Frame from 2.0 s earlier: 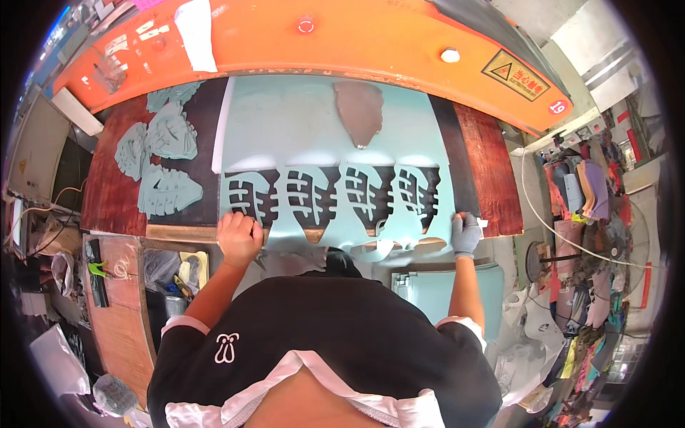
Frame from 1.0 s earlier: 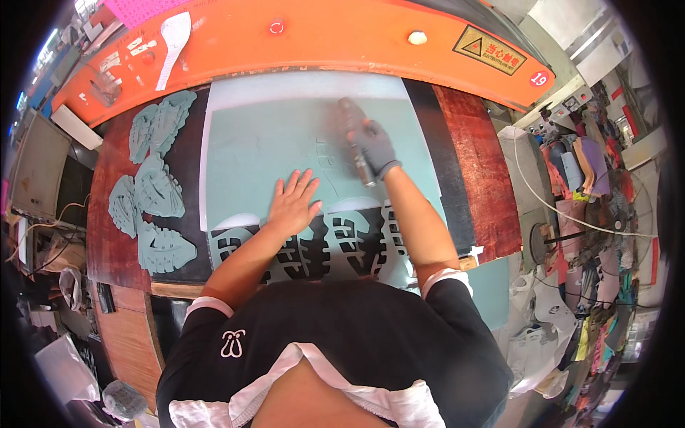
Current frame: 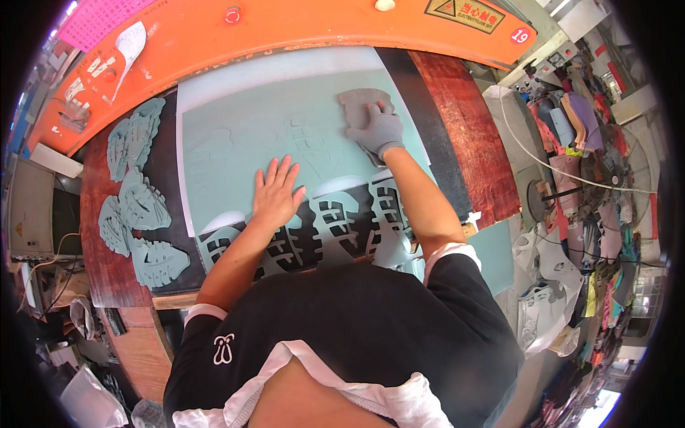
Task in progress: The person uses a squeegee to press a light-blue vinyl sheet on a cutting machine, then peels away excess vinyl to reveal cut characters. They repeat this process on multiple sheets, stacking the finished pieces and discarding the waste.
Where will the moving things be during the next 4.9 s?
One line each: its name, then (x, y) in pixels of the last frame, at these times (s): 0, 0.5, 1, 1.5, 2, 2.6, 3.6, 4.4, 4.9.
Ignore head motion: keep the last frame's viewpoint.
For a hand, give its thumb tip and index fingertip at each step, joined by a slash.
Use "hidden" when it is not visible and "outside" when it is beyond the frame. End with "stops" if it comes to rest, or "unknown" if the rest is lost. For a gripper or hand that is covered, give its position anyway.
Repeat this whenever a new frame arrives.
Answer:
shoe-shaped metal cutting die: (366, 118) (365, 125) (365, 125) (365, 125) (365, 125) (365, 125) (390, 290) (484, 334) (484, 334)
light-blue sheet with cut-out holes: (305, 171) (305, 171) (307, 186) (329, 200) (317, 231) (296, 306) (356, 385) stops
white cutting board: (296, 126) (296, 126) hidden hidden hidden (265, 236) (310, 287) stops
red and black sliding press table: (300, 171) (302, 175) (310, 187) (320, 198) (291, 210) (278, 242) (296, 276) stops
left hand: (301, 189)/(295, 165) (298, 183)/(292, 164) (294, 236)/(283, 233) (279, 238)/(270, 241) (242, 251)/(233, 256) (286, 335)/(277, 338) (323, 360)/(309, 345) (330, 355)/(318, 341) (296, 377)/(279, 375)
right hand: (352, 132)/(373, 107) (437, 211)/(447, 207) (423, 185)/(428, 182) (419, 175)/(413, 172) (387, 205)/(389, 207) (417, 280)/(418, 279) (383, 302)/(397, 268) (420, 317)/(434, 297) (430, 324)/(441, 308)

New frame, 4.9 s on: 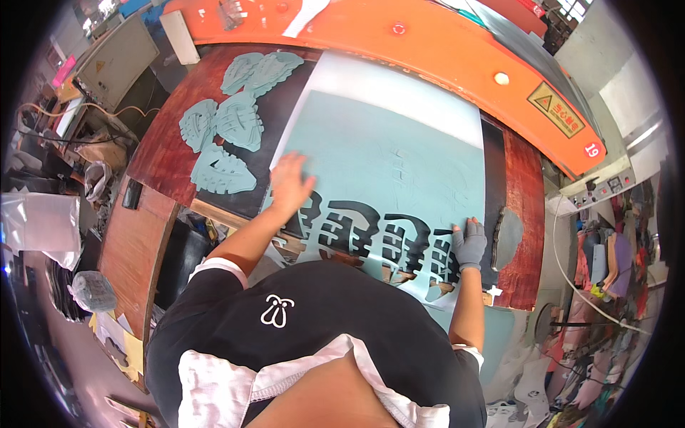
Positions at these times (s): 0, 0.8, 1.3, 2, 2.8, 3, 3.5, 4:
light-blue sheet with cut-out holes: (380, 198) (360, 178) (354, 189) (363, 194) (376, 198) (377, 208) (377, 201) (377, 210)
bunch of light-blue cut shoe pieces: hidden (315, 149) (343, 140) (395, 46) (360, 185) (368, 169) (426, 67) (405, 195)
left hand: (312, 180)/(303, 160) (308, 162)/(325, 167) (298, 175)/(309, 179) (296, 182)/(302, 185) (348, 198)/(367, 198) (347, 203)/(365, 209) (347, 213)/(362, 220) (375, 221)/(384, 229)
right hand: (453, 228)/(468, 219) (321, 184)/(322, 155) (358, 125)/(358, 134) (403, 49)/(403, 52) (363, 201)/(365, 181) (383, 161)/(387, 160) (447, 53)/(449, 62) (414, 200)/(416, 194)

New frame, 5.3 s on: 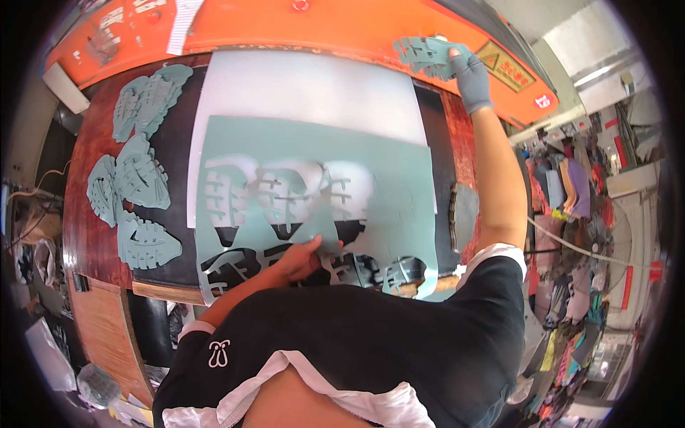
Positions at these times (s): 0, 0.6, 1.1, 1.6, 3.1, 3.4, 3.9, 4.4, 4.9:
light-blue sheet with cut-out holes: (318, 214) (312, 220) (312, 224) (312, 219) (282, 220) (282, 220) (282, 220) (302, 221) (302, 209)
bunch of light-blue cut shoe pieces: (428, 56) (382, 215) (382, 207) (389, 224) (266, 128) (83, 191) hidden hidden hidden
left hand: (318, 236)/(333, 235) (301, 221)/(310, 224) (365, 255)/(367, 256) (380, 242)/(388, 243) (310, 256)/(311, 234) (282, 253)/(276, 238) (259, 260)/(253, 248) (197, 185)/(182, 164) (184, 160)/(180, 155)
right hand: (450, 59)/(445, 58) (387, 228)/(392, 217) (385, 217)/(388, 207) (400, 236)/(398, 222) (276, 75)/(282, 79) (102, 185)/(102, 175) (237, 201)/(222, 183) (423, 231)/(425, 232) (414, 219)/(408, 218)

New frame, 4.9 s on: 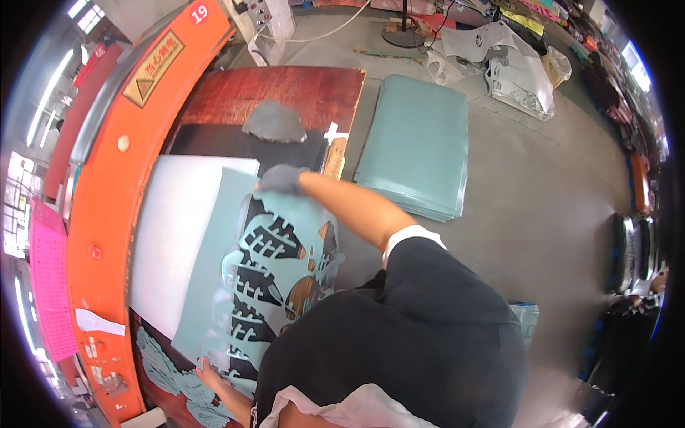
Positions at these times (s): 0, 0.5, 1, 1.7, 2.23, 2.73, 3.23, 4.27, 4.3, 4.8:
light-blue sheet with cut-out holes: (252, 278) (314, 216) (466, 210) (592, 316) (500, 356) (455, 348) stops
left hand: (199, 356)/(198, 357) (172, 275)/(191, 288) (421, 132)/(412, 142) (639, 240)/(635, 232) (516, 300)/(516, 307) (582, 383)/(583, 396) (578, 345)/(593, 356) (620, 181)/(624, 177) (619, 177)/(623, 173) (593, 113)/(595, 110)
right hand: (260, 192)/(267, 190) (435, 171)/(422, 168) (529, 298)/(525, 293) unknown

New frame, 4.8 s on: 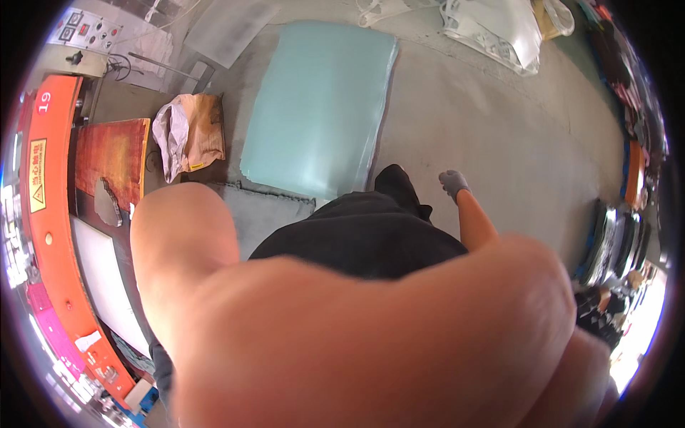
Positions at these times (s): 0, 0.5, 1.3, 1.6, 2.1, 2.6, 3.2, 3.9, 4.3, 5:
uncut light-blue sheet: (319, 109) (319, 109) (328, 105) (329, 110) (312, 102) (262, 124) (173, 159) (128, 231) (114, 274) (142, 286)
left hand: (438, 401)/(440, 413) (302, 41)/(301, 33) (362, 173)/(360, 181) (363, 169)/(361, 175) (362, 181)/(359, 185) (347, 222)/(321, 222) (296, 285)/(290, 283) (221, 336)/(221, 333) (161, 363)/(167, 357) (177, 367)/(182, 361)
right hand: (436, 175)/(438, 176) (409, 72)/(412, 74) (386, 50)/(393, 47) (387, 48)/(393, 49) (329, 73)/(337, 74) (268, 122)/(263, 129) (78, 247)/(69, 289) (66, 361)/(69, 356) (54, 328)/(56, 324) (137, 227)/(137, 216)

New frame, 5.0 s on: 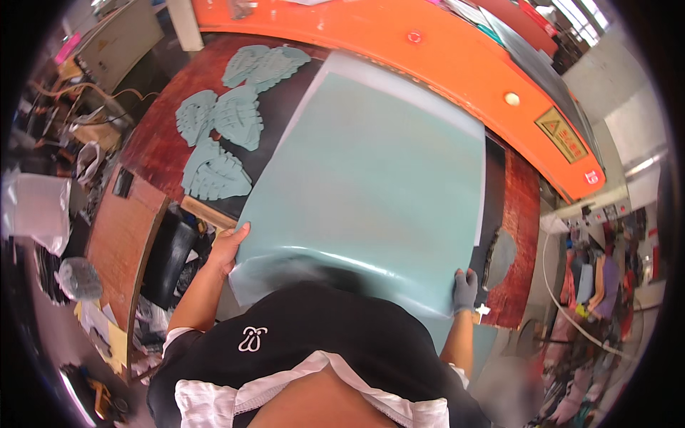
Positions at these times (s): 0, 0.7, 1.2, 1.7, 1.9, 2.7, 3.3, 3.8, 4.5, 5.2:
shoe-shaped metal cutting die: (500, 258) (500, 258) (500, 258) (500, 258) (500, 258) (500, 258) (500, 258) (503, 254) (501, 265) (337, 150)
uncut light-blue sheet: (369, 187) (384, 155) (394, 137) (391, 139) (393, 138) (386, 153) stops
white cutting board: (380, 144) (380, 144) (380, 144) (385, 150) (388, 150) (383, 163) stops
left hand: (247, 222)/(254, 230) (336, 178)/(336, 150) (330, 135)/(322, 115) (295, 143)/(281, 128) (297, 147)/(283, 132) (283, 178)/(277, 158) (302, 208)/(302, 188) (290, 215)/(297, 192) (286, 215)/(293, 191) (286, 213)/(295, 199)
right hand: (459, 271)/(464, 269) (432, 200)/(447, 184) (431, 185)/(443, 172) (471, 219)/(479, 225) (474, 217)/(475, 226) (435, 252)/(444, 241) (391, 349)/(393, 349) (489, 264)/(504, 266) (506, 244)/(512, 244) (329, 141)/(363, 129)

